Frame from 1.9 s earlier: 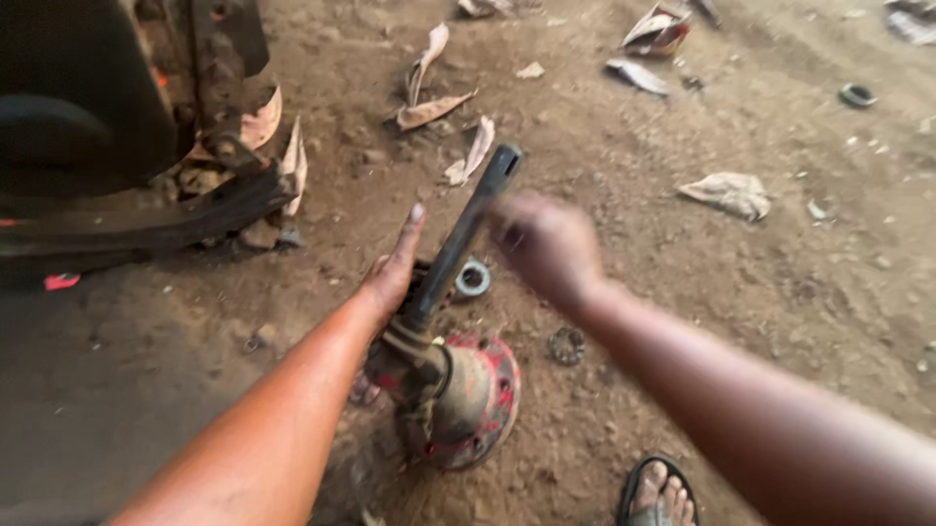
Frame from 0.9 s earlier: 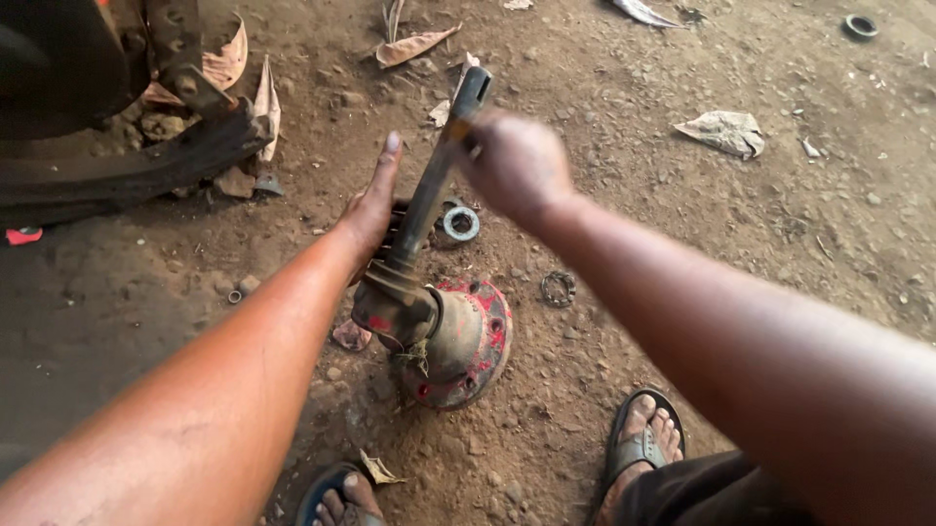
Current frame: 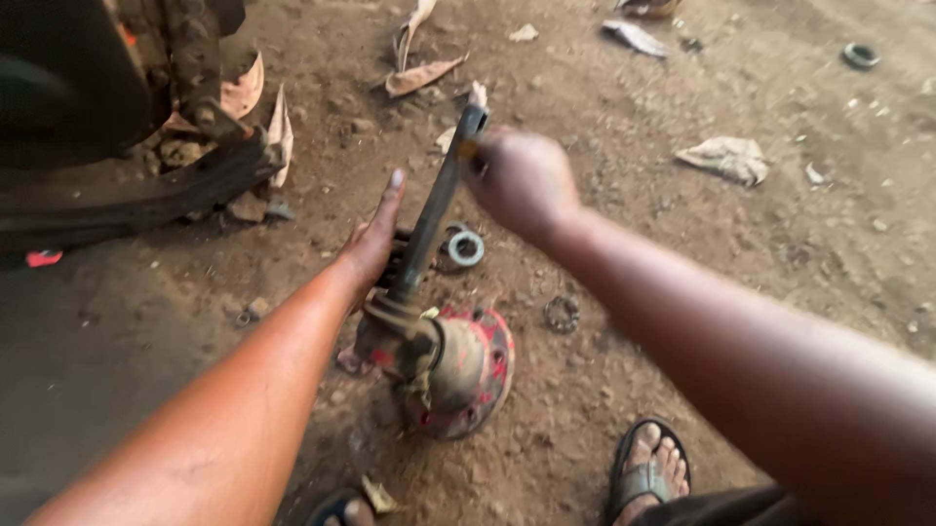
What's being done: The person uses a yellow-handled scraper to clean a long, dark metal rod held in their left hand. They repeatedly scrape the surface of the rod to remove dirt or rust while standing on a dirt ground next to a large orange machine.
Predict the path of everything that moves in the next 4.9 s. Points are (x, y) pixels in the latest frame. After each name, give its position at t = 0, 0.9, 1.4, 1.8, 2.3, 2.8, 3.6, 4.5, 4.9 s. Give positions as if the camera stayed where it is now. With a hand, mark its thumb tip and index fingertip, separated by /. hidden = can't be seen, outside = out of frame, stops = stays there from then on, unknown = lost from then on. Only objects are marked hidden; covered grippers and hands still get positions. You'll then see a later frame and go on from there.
yellow-handled scraper: (471, 152) (422, 244) (464, 254) (474, 196) (481, 152) (453, 181) (446, 186) (477, 139) (446, 202)
left hand: (391, 185)/(414, 244) (388, 181)/(409, 241) (388, 182)/(410, 243) (422, 210)/(420, 244) (420, 213)/(423, 246) (404, 192)/(432, 246) (403, 183)/(433, 252) (406, 183)/(429, 236) (413, 182)/(435, 210)
right hand: (462, 156)/(476, 168) (426, 236)/(428, 240) (452, 259)/(451, 255) (458, 202)/(452, 181) (460, 165)/(457, 155) (445, 189)/(471, 194) (439, 202)/(465, 202) (454, 164)/(486, 172) (445, 206)/(461, 209)

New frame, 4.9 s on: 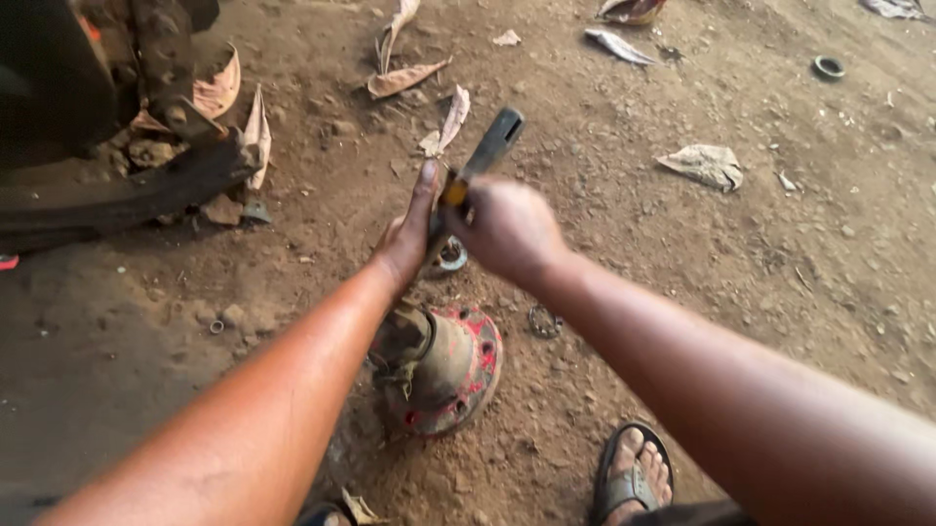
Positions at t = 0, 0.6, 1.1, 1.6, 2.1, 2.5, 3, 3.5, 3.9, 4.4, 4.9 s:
yellow-handled scraper: (456, 193) (505, 107) (457, 205) (462, 239) (516, 155) (507, 168) (446, 213) (462, 185) (491, 135) (479, 166) (513, 150)
left hand: (424, 172)/(441, 203) (414, 168)/(447, 220) (414, 161)/(451, 213) (419, 167)/(443, 218) (415, 173)/(443, 222) (415, 175)/(438, 222) (407, 165)/(421, 218) (415, 171)/(431, 222) (419, 194)/(436, 233) (415, 194)/(442, 233) (421, 200)/(443, 237)
right hand: (456, 198)/(471, 201) (489, 132)/(507, 147) (461, 199)/(462, 185) (454, 240)/(446, 230) (491, 174)/(482, 166) (493, 171)/(489, 166) (450, 205)/(450, 199) (450, 197)/(462, 195) (467, 169)/(485, 170) (488, 155)/(492, 162) (498, 153)/(498, 151)

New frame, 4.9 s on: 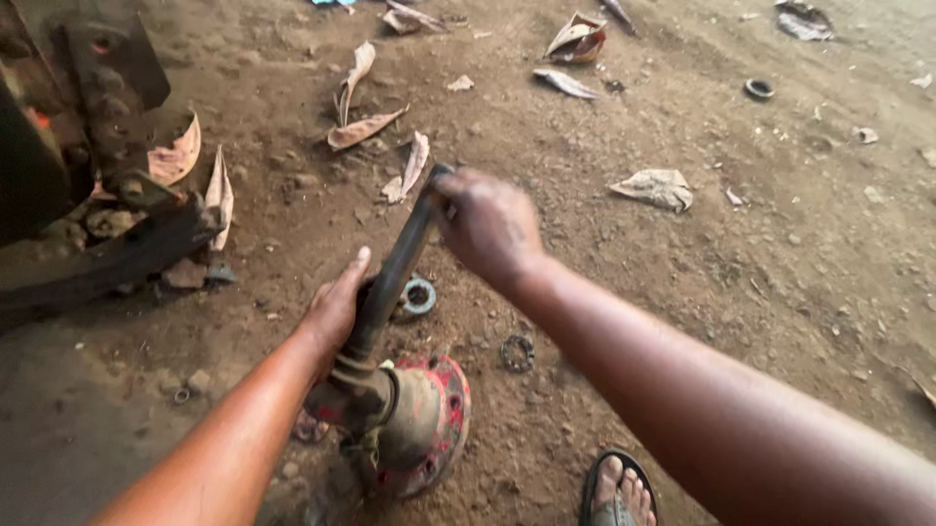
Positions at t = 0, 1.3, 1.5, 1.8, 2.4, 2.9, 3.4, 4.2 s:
yellow-handled scraper: (443, 202) (459, 183) (458, 184) (440, 186) (415, 194) (452, 194) (386, 240) (383, 246)
left hand: (360, 255)/(390, 288) (360, 249)/(391, 287) (360, 251)/(389, 290) (362, 252)/(387, 287) (362, 251)/(386, 289) (379, 247)/(378, 278) (366, 240)/(389, 278) (351, 231)/(376, 276)
right hand: (428, 206)/(430, 203) (453, 185)/(446, 166) (445, 181)/(446, 172) (425, 197)/(432, 196) (412, 208)/(431, 208) (431, 212)/(443, 211) (391, 242)/(409, 245) (387, 250)/(384, 241)

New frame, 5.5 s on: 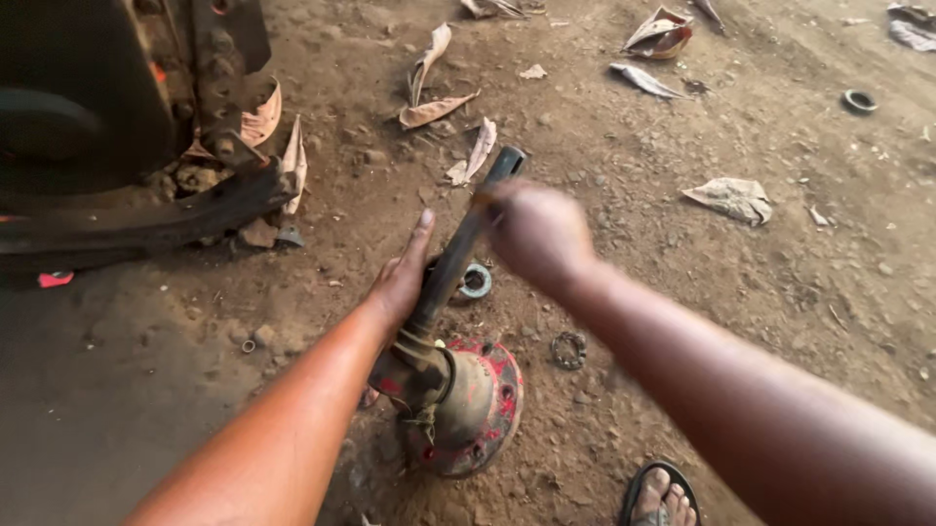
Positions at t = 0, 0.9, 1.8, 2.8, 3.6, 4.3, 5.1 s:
yellow-handled scraper: (488, 202) (500, 196) (473, 268) (495, 212) (509, 202) (436, 298) (427, 302)
left hand: (421, 220)/(437, 262) (416, 219)/(438, 269) (427, 227)/(442, 275) (411, 238)/(438, 290) (419, 233)/(451, 280) (422, 229)/(453, 273) (423, 225)/(448, 269)
right hand: (472, 218)/(479, 219) (488, 203)/(499, 201) (473, 262)/(461, 265) (484, 228)/(485, 221) (494, 223)/(487, 221) (432, 306)/(426, 292) (428, 309)/(428, 305)

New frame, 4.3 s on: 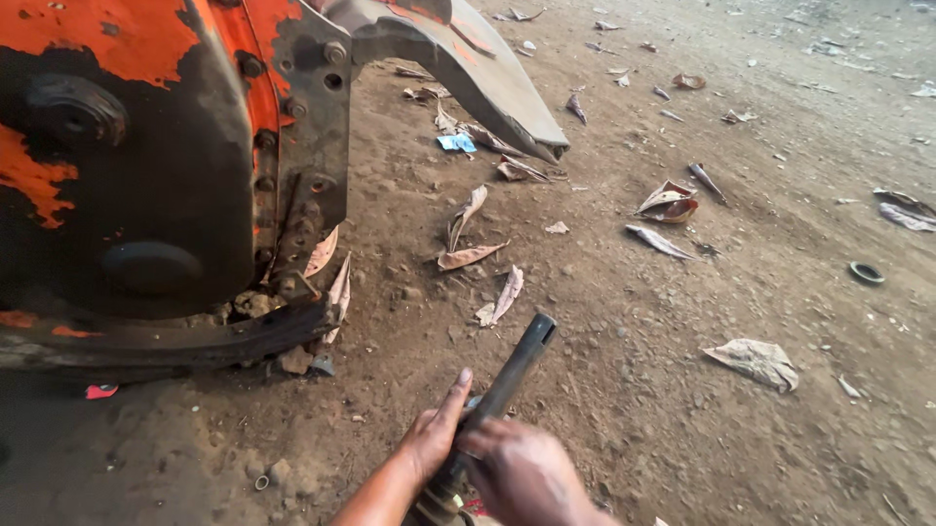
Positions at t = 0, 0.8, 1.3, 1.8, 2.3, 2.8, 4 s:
yellow-handled scraper: (472, 454) (463, 457) (506, 367) (470, 428) (498, 478) (527, 427) (520, 413)
left hand: (460, 376)/(483, 416) (461, 371)/(477, 410) (448, 361)/(496, 428) (448, 356)/(493, 436) (449, 368)/(487, 424) (458, 370)/(459, 393) (462, 379)/(475, 419)
right hand: (467, 463)/(462, 447) (463, 466)/(463, 460) (501, 394)/(511, 398) (468, 439)/(476, 445) (483, 488)/(473, 476) (515, 424)/(515, 423) (509, 430)/(515, 423)

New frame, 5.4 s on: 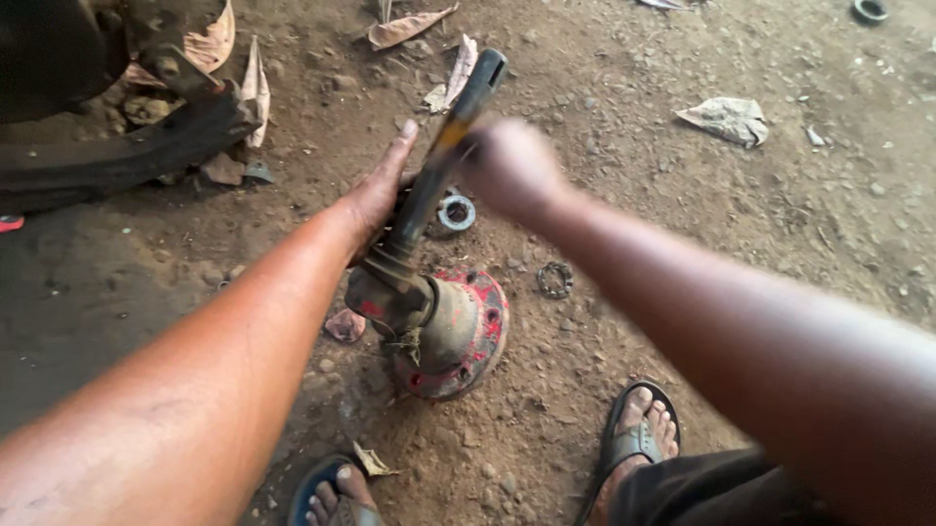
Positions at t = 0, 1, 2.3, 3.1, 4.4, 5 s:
yellow-handled scraper: (455, 137) (485, 111) (474, 152) (511, 128) (447, 176) (512, 114)
left hand: (407, 126)/(436, 185) (409, 122)/(423, 175) (418, 167)/(433, 196) (417, 165)/(435, 193) (407, 130)/(435, 182) (413, 154)/(437, 203)
right hand: (445, 154)/(450, 157) (473, 133)/(473, 140) (460, 165)/(454, 130) (496, 130)/(496, 136) (429, 196)/(455, 189) (492, 132)/(492, 129)

